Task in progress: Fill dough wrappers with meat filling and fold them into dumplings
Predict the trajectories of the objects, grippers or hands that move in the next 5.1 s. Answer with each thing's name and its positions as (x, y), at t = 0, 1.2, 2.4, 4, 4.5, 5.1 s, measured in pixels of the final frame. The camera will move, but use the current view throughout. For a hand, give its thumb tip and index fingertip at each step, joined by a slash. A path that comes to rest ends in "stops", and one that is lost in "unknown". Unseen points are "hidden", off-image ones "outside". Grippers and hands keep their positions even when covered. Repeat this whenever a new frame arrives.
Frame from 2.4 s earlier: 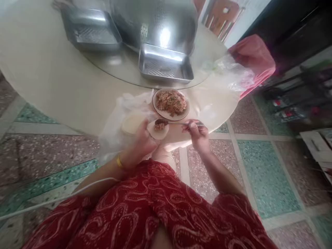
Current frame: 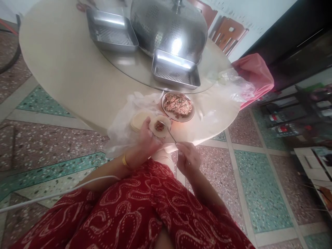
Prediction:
metal spoon: (171, 134) (181, 135) (190, 123) stops
dough wrapper with meat filling: (160, 127) (161, 127) (177, 151) (175, 133) (171, 123) (175, 129)
left hand: (151, 118)/(164, 114) (151, 117)/(165, 115) (175, 135)/(184, 143) (164, 117)/(184, 120) (157, 110)/(176, 112) (162, 115)/(180, 115)
right hand: (180, 152)/(174, 145) (193, 149)/(188, 147) (183, 142)/(181, 144) (200, 140)/(185, 129) (190, 141)/(186, 133) (221, 114)/(214, 109)

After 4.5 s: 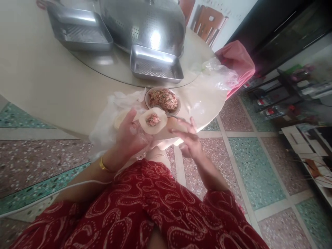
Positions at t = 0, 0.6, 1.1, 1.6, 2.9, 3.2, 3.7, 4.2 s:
dough wrapper with meat filling: (153, 120) (159, 125) (155, 129) (148, 121) (156, 120) (159, 121) (164, 122) (166, 123)
left hand: (136, 108)/(156, 108) (144, 113)/(162, 111) (146, 114)/(159, 115) (134, 111)/(153, 108) (136, 107)/(160, 104) (138, 106)/(166, 105) (142, 105)/(168, 107) (143, 103)/(167, 106)
right hand: (175, 136)/(170, 128) (203, 104)/(197, 100) (156, 127)/(145, 117) (146, 144)/(137, 126) (156, 149)/(149, 141) (163, 148)/(156, 142) (176, 144)/(173, 133) (180, 139)/(182, 131)

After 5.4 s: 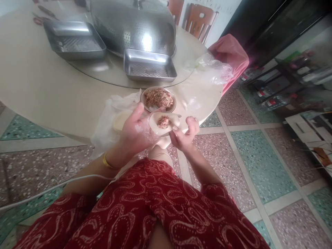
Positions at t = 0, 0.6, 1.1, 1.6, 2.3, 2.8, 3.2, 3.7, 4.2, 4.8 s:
dough wrapper with meat filling: (163, 123) (160, 131) (159, 133) (161, 131) (160, 128) (157, 127) (154, 128) (151, 129) (149, 130) (147, 130)
left hand: (146, 101)/(167, 109) (160, 120)/(168, 120) (159, 127)/(160, 129) (161, 127)/(159, 128) (161, 126)/(159, 127) (156, 126)/(154, 125) (153, 124)/(151, 126) (147, 125)/(145, 128) (145, 128)/(144, 130) (142, 130)/(141, 130)
right hand: (167, 128)/(166, 126) (156, 137)/(156, 138) (157, 137)/(155, 138) (163, 130)/(161, 130) (160, 128)/(152, 124) (160, 127)/(154, 125) (156, 127)/(151, 125) (154, 127)/(151, 127) (149, 130)/(148, 126) (151, 127)/(146, 125)

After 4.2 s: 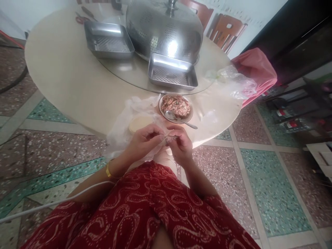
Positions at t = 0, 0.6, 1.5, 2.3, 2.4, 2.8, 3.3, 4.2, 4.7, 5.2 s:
dough wrapper with meat filling: (167, 139) (164, 139) (159, 142) (158, 140) (158, 140) (156, 137) (157, 136) (162, 136) stops
left hand: (164, 137)/(163, 139) (160, 138)/(158, 137) (155, 139)/(156, 142) (154, 140)/(152, 141) (155, 140)/(154, 135) (157, 137)/(154, 132) (156, 130)/(157, 129) (160, 134)/(159, 134) (164, 136)/(162, 133) (166, 135)/(163, 135)
right hand: (167, 139)/(166, 135) (169, 136)/(165, 134) (161, 142)/(158, 138) (161, 137)/(157, 137) (162, 137)/(157, 135) (161, 134)/(155, 127) (168, 136)/(165, 130) (168, 133)/(165, 130) (170, 131)/(170, 136) (171, 132)/(167, 134)

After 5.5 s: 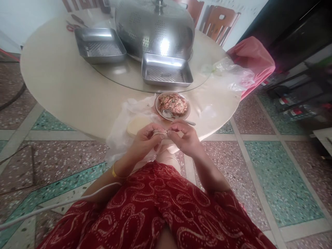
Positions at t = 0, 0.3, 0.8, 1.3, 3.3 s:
dough wrapper with meat filling: (163, 136) (164, 136) (165, 136) (167, 137) (178, 149)
left hand: (165, 136)/(162, 134) (165, 136)/(162, 134) (167, 135)/(168, 132) (167, 136)/(167, 132) (179, 147)/(180, 148)
right hand: (169, 131)/(168, 136) (169, 130)/(167, 134) (170, 133)/(165, 132) (176, 134)/(175, 136) (185, 124)/(166, 122)

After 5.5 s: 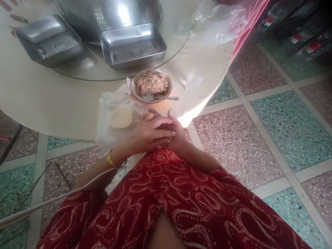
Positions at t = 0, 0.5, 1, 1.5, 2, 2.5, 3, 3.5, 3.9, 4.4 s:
right hand: (168, 110)/(147, 113) (176, 108)/(154, 102) (176, 109)/(157, 103) (178, 106)/(161, 99) (179, 105)/(164, 97) (179, 105)/(162, 98) (173, 108)/(157, 103) (169, 111)/(152, 107) (165, 113)/(149, 110) (168, 113)/(150, 109)

